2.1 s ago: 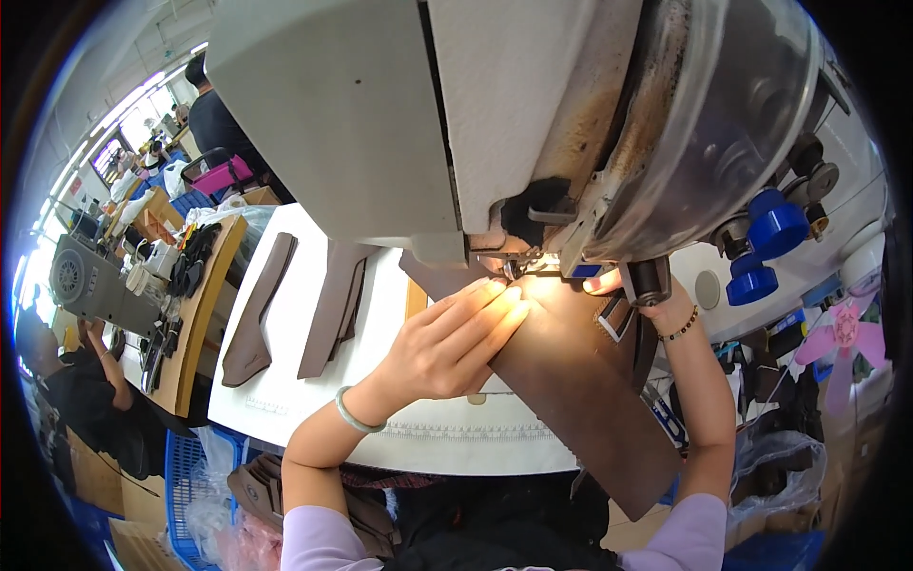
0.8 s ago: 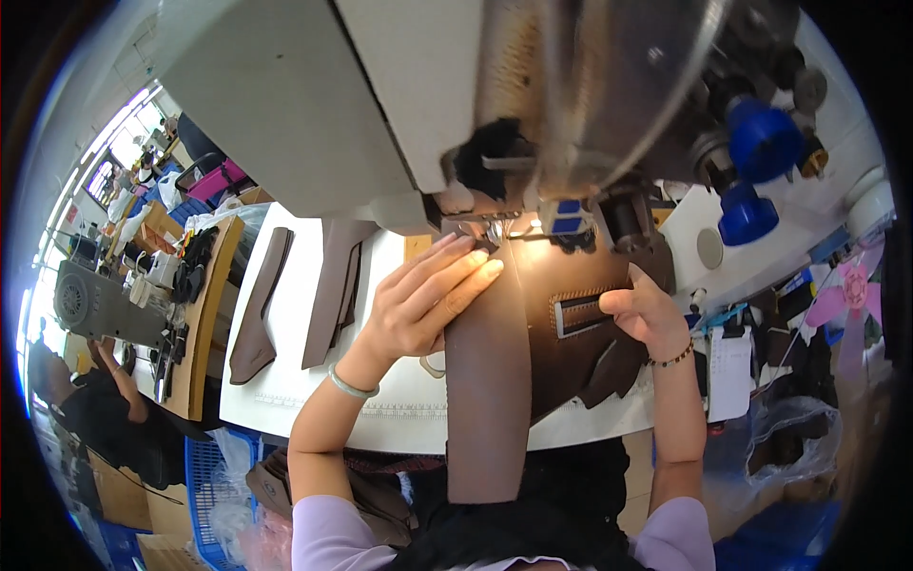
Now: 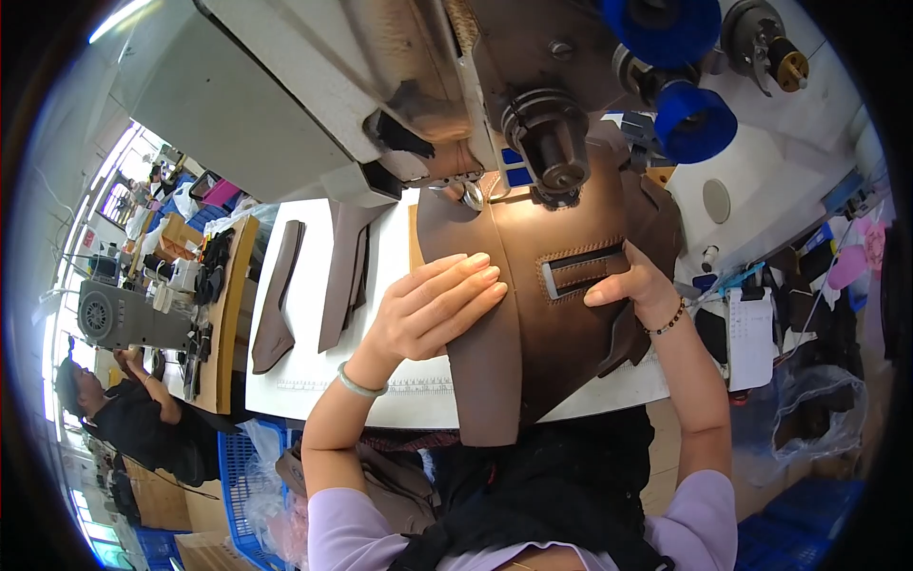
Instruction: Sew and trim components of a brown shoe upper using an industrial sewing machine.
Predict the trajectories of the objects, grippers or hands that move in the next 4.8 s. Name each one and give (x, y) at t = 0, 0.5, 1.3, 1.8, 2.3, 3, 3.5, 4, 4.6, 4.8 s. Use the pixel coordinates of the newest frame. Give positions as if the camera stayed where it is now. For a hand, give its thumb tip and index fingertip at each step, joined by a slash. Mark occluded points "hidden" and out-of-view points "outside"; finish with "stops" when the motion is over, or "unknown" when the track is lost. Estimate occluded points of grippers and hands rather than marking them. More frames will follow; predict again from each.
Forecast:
brown leather shoe upper: (578, 278) (584, 288) (583, 307) (583, 306) (585, 303) (585, 308) (582, 297) (573, 286) (572, 296) (569, 296)
long brown leather strip: (481, 321) (487, 318) (482, 317) (481, 316) (487, 320) (479, 331) (473, 321) (465, 309) stops
left hand: (480, 307)/(494, 286) (494, 292)/(503, 286) (484, 291)/(494, 284) (485, 290)/(496, 285) (498, 284)/(503, 286) (491, 295)/(500, 288) (486, 282)/(495, 274) (473, 271)/(484, 251) (467, 301)/(481, 265) (473, 303)/(487, 268)
right hand: (593, 297)/(560, 239) (603, 303)/(578, 245) (576, 406)/(574, 353) (581, 399)/(578, 365) (585, 404)/(581, 349) (574, 413)/(576, 360) (564, 407)/(567, 357) (552, 387)/(560, 336) stops

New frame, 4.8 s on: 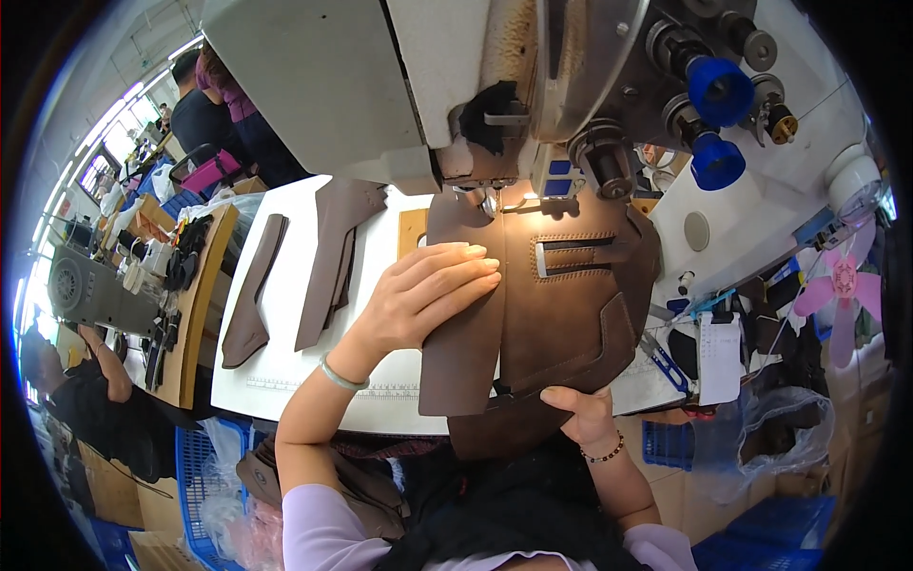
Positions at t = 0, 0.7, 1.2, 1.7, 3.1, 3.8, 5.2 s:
brown leather shoe upper: (564, 307) (563, 309) (562, 294) (559, 292) stops
long brown leather strip: (462, 311) (465, 318) (467, 303) (464, 294) (463, 292) (463, 286) (466, 270)
left hand: (473, 307)/(491, 274) (477, 299)/(492, 283) (473, 281)/(489, 260) (468, 273)/(489, 241) (456, 294)/(481, 263) (458, 293)/(480, 249) (479, 291)/(495, 285)
right hand: (545, 397)/(549, 347) (538, 403)/(549, 354) (544, 385)/(553, 323) (548, 362)/(553, 303) (541, 349)/(548, 304) (540, 339)/(547, 285) (534, 337)/(538, 297)

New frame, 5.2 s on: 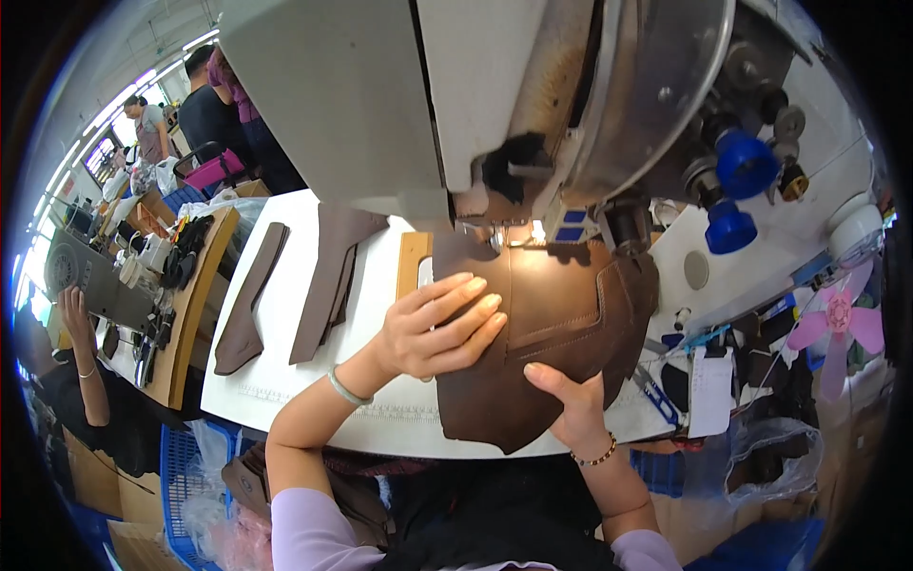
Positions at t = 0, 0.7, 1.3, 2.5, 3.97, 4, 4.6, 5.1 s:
brown leather shoe upper: (553, 328) (554, 317) (551, 312) (553, 311) (534, 314) (534, 315) stops
long brown leather strip: (468, 300) (468, 295) (470, 296) (472, 282) (474, 272) stops
left hand: (479, 322)/(496, 317) (482, 307)/(495, 299) (479, 302)/(491, 285) (475, 322)/(489, 307) (481, 307)/(489, 279) stops
right hand: (532, 370)/(538, 329) (535, 346)/(537, 311) (535, 331)/(536, 300) (542, 325)/(543, 295) (543, 294)/(542, 278) (543, 293)/(542, 277) (569, 286)/(561, 278) (568, 283)/(557, 273)

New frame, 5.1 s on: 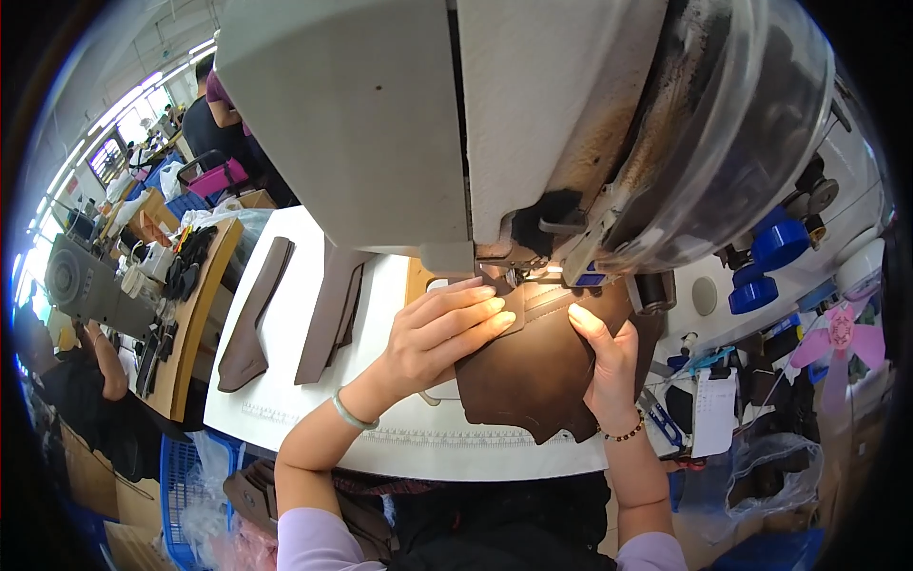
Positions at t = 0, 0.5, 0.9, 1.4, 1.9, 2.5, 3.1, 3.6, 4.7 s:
long brown leather strip: (492, 303) (495, 304) (497, 301) (497, 303) (490, 302) (490, 291) (486, 286) (484, 282) hidden
left hand: (492, 339)/(504, 316) (481, 329)/(504, 312) (498, 331)/(508, 310) (491, 331)/(505, 313) (489, 337)/(504, 316) (489, 350)/(503, 326) (488, 348)/(499, 314) (496, 347)/(505, 303) (465, 329)/(491, 307)
right hand: (580, 316)/(569, 305) (646, 289)/(652, 295) (603, 264)/(593, 278) (612, 247)/(628, 287) (589, 341)/(557, 311) (567, 344)/(542, 312) (558, 338)/(541, 314) (560, 327)/(543, 303) (562, 334)/(546, 321)

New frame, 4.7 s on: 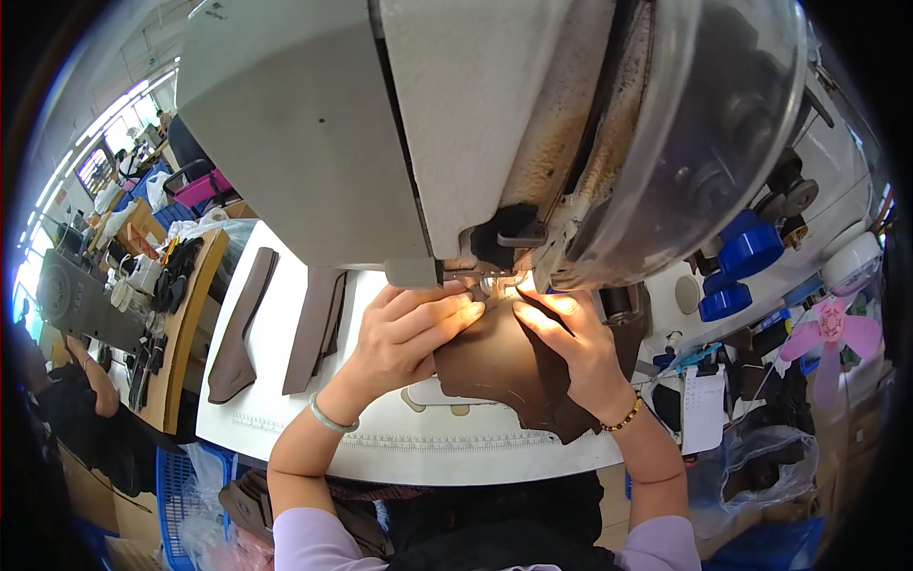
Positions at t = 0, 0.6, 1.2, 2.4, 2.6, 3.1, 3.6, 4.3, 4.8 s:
brown leather shoe upper: (516, 357) (518, 353) (519, 348) (519, 346) (517, 346) (518, 345) (542, 343) stops
left hand: (443, 334)/(468, 312) (447, 330)/(470, 308) (446, 326)/(472, 297) (441, 334)/(472, 298) (453, 327)/(467, 291) (448, 326)/(460, 296) (461, 322)/(469, 291) (453, 321)/(466, 295) (453, 321)/(468, 295)
right hand: (541, 336)/(524, 324) (537, 332)/(521, 313) (535, 327)/(520, 305) (535, 326)/(515, 304) (540, 325)/(518, 298) (587, 341)/(563, 317) unknown

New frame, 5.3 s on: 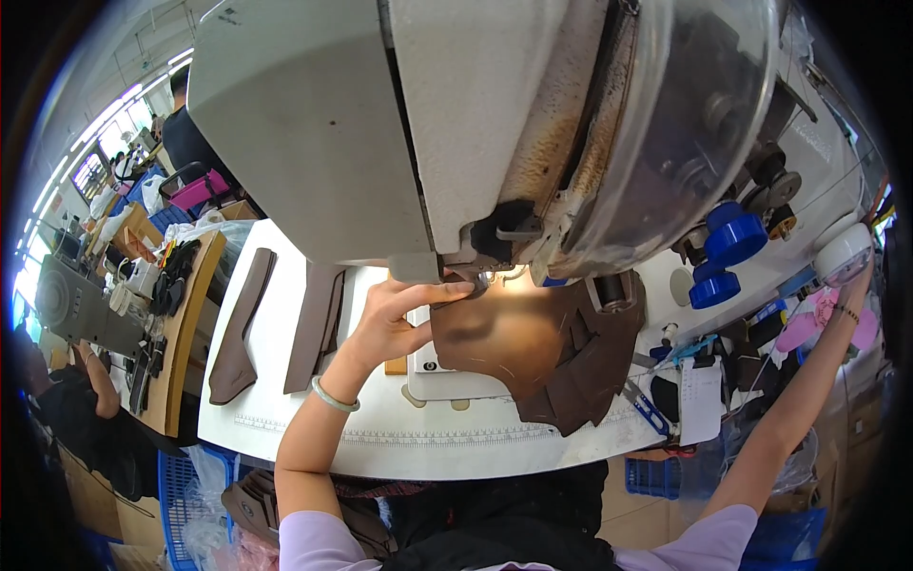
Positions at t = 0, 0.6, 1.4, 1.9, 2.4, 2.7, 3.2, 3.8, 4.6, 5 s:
brown leather shoe upper: (536, 340) (539, 340) (551, 337) (566, 338) (567, 336) (565, 334) (552, 336) (558, 339) (544, 340) (540, 349)
left hand: (452, 319)/(464, 292) (453, 319)/(466, 293) (437, 319)/(460, 297) (465, 334)/(492, 301) (469, 333)/(491, 298) (468, 333)/(490, 300) (454, 338)/(480, 306) (460, 333)/(485, 304) (456, 334)/(480, 314) (461, 336)/(485, 316)
right hand: (876, 236)/(869, 226) (875, 242)/(864, 230) (865, 225)/(855, 215) (867, 228)/(856, 217) (864, 237)/(854, 224) (863, 233)/(856, 225) (674, 299)/(642, 325) (573, 279)/(577, 281) (537, 335)/(527, 331) (538, 338)/(529, 335)

